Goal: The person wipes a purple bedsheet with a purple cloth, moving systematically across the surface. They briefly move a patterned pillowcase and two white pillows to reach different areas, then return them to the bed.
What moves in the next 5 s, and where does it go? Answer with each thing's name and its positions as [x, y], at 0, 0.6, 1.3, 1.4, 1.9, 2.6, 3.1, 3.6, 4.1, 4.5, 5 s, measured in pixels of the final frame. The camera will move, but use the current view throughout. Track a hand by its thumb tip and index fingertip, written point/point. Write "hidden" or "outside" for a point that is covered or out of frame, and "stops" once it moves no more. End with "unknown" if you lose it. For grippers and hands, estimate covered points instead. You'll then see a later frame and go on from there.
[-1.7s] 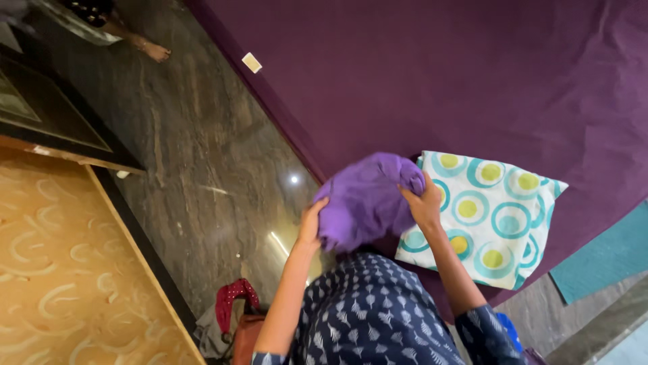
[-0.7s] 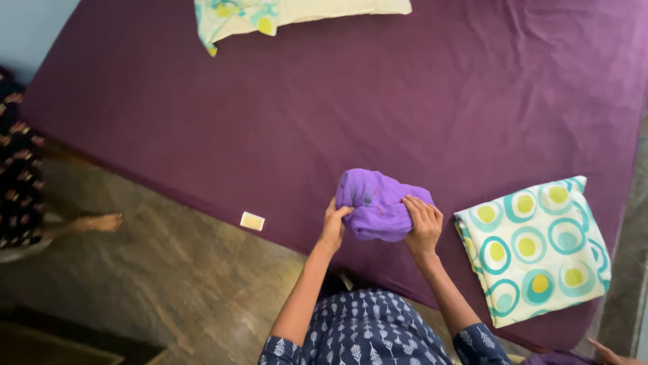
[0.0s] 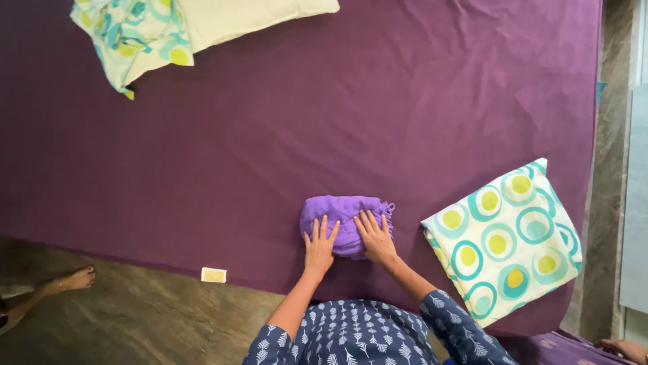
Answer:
purple fringed cloth: [345, 223] [328, 275] [317, 183] [299, 197] [245, 273] [217, 271] [265, 203] [261, 254] [268, 206] [246, 258] [268, 195]
left hand: [331, 253]/[338, 221] [307, 288]/[314, 270] [296, 195]/[305, 179] [275, 215]/[283, 200] [229, 271]/[233, 256] [202, 265]/[210, 250] [245, 222]/[248, 205] [238, 258]/[242, 244] [251, 224]/[253, 209] [224, 261]/[226, 245] [252, 210]/[256, 197]
right hand: [363, 254]/[357, 218] [343, 286]/[344, 270] [326, 206]/[333, 194] [305, 219]/[310, 211] [258, 282]/[267, 264] [239, 276]/[244, 258] [276, 228]/[281, 213] [277, 257]/[280, 238] [280, 234]/[284, 216] [261, 262]/[261, 241] [276, 225]/[285, 209]

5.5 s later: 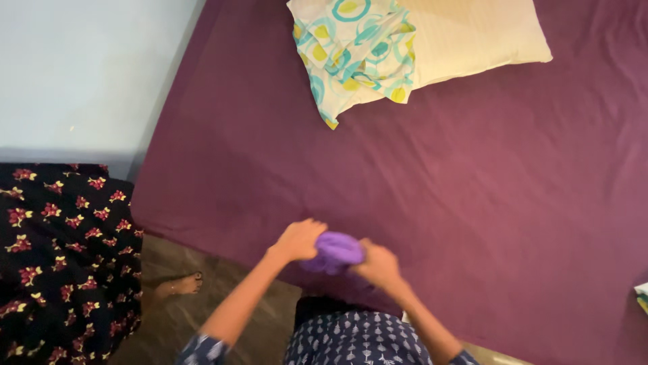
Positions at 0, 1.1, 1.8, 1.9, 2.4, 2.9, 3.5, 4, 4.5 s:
purple fringed cloth: [336, 252] [326, 193] [161, 264] [159, 246] [238, 142] [124, 211] [222, 143] [138, 229] [155, 241]
left hand: [316, 246]/[324, 233] [300, 202]/[308, 186] [143, 256]/[149, 251] [148, 236]/[161, 230] [218, 149]/[225, 134] [106, 204]/[120, 203] [199, 148]/[203, 135] [119, 243]/[125, 221] [131, 245]/[141, 226]
right hand: [351, 266]/[357, 248] [338, 218]/[344, 198] [176, 271]/[184, 250] [178, 255]/[190, 236] [232, 168]/[245, 157] [134, 222]/[150, 208] [212, 167]/[225, 157] [143, 252]/[149, 233] [163, 260]/[178, 234]

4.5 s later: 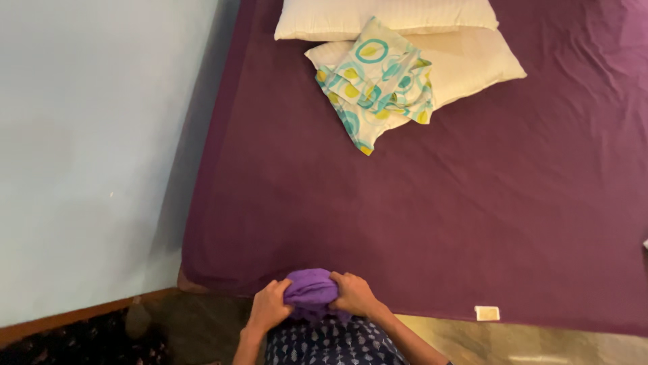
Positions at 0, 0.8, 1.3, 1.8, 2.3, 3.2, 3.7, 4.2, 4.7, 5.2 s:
purple fringed cloth: [311, 292] [265, 272] [296, 268] [330, 268] [327, 273] [306, 275] [320, 312] [329, 307] [335, 263] [351, 180]
left hand: [290, 302]/[291, 281] [245, 281]/[249, 259] [274, 274]/[282, 257] [302, 265]/[311, 260] [308, 267]/[307, 258] [298, 258]/[291, 246] [311, 300]/[310, 278] [318, 297]/[316, 274] [324, 250]/[323, 225] [337, 184]/[333, 164]
right hand: [329, 307]/[329, 280] [280, 289]/[288, 265] [317, 294]/[316, 275] [328, 302]/[334, 283] [321, 305]/[333, 284] [303, 303]/[313, 285] [314, 342]/[326, 328] [329, 329]/[338, 316] [345, 290]/[352, 273] [361, 193]/[362, 188]

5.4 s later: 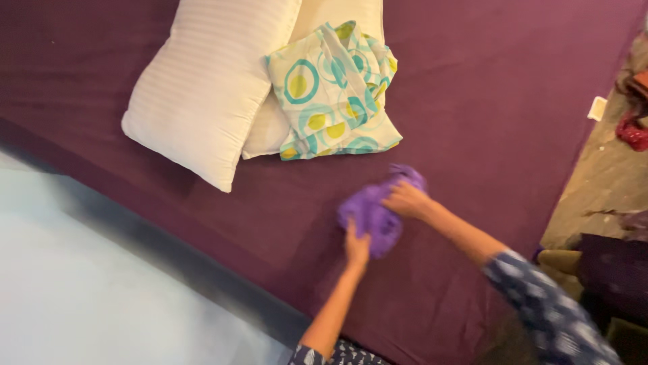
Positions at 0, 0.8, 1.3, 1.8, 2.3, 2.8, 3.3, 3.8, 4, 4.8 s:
purple fringed cloth: [377, 214] [416, 225] [474, 149] [336, 275] [408, 234] [416, 157] [370, 183] [312, 222] [374, 186] [256, 250]
left hand: [368, 231]/[351, 215] [407, 241]/[400, 222] [463, 164]/[448, 165] [317, 274]/[318, 272] [394, 238]/[391, 242] [395, 176]/[389, 166] [348, 194]/[344, 192] [302, 231]/[294, 221] [351, 193]/[346, 183] [234, 278]/[234, 258]
right hand: [392, 209]/[387, 205] [436, 228]/[427, 218] [483, 182]/[490, 168] [340, 299]/[335, 275] [402, 263]/[407, 245] [421, 204]/[423, 177] [375, 205]/[373, 194] [339, 251]/[330, 229] [384, 217]/[378, 192] [283, 288]/[265, 262]

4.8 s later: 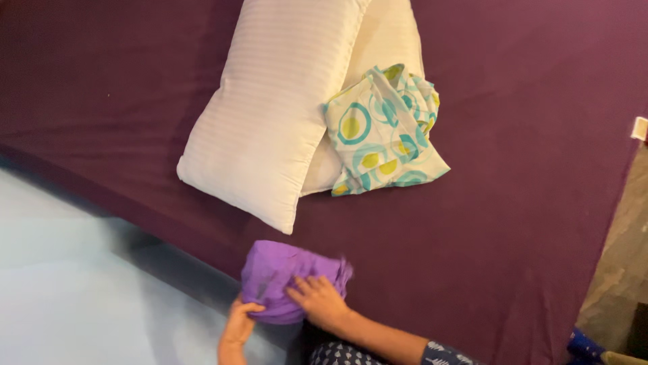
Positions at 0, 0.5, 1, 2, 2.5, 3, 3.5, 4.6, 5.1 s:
purple fringed cloth: [289, 281] [311, 268] stops
white striped pillow: [275, 101] [275, 101] [239, 101] [334, 136] [556, 159] [619, 196] [460, 5] stops
white pillow: [370, 71] [370, 71] [370, 71] [370, 71] [370, 71] [370, 71] [370, 71] [390, 47] [497, 52]
teal and green circle-patterned pillowcase: [385, 132] [385, 132] [385, 132] [385, 132] [385, 132] [385, 132] [385, 132] [410, 103] [528, 83]
left hand: [263, 306]/[262, 287] [211, 228]/[205, 243] [197, 214]/[205, 206] [275, 175]/[273, 165] [441, 200]/[440, 186] [461, 218]/[464, 192] [388, 200]/[386, 191] [326, 115]/[317, 119] [427, 66]/[419, 61]
right hand: [310, 318]/[293, 292] [307, 267]/[303, 242] [251, 162]/[271, 155] [404, 179]/[410, 170] [560, 262]/[562, 255] [571, 274]/[583, 270] [525, 203]/[540, 194] [433, 107]/[431, 112] [572, 103]/[573, 102]

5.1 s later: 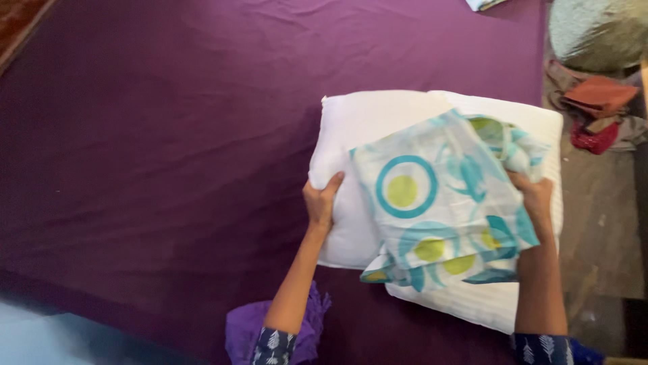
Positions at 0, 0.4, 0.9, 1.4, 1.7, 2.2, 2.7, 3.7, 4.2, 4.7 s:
purple fringed cloth: [261, 327] [261, 327] [261, 327] [261, 327] [295, 245] [331, 263] [393, 171] [365, 188] [260, 263] [275, 224]
white pillow: [405, 172] [490, 160] [479, 152] [431, 119] stops
teal and green circle-patterned pillowcase: [451, 198] [543, 224] [513, 228] [475, 184] [475, 184] [475, 184] [475, 184] [475, 184] hidden hidden
left hand: [341, 174]/[333, 165] [431, 173]/[417, 169] [407, 203]/[392, 201] [245, 253]/[241, 253] [267, 255]/[252, 262] [327, 269]/[317, 259] [390, 171]/[384, 170] [359, 193]/[351, 191] [242, 281]/[250, 281] [269, 240]/[256, 235]
right hand: [509, 171]/[510, 166] [601, 214]/[601, 209] [553, 212]/[552, 219] [498, 148]/[508, 134] [324, 266]/[315, 238] [351, 274]/[335, 253] [406, 185]/[403, 166] [381, 207]/[375, 186] [272, 280]/[266, 271] [301, 241]/[291, 220]

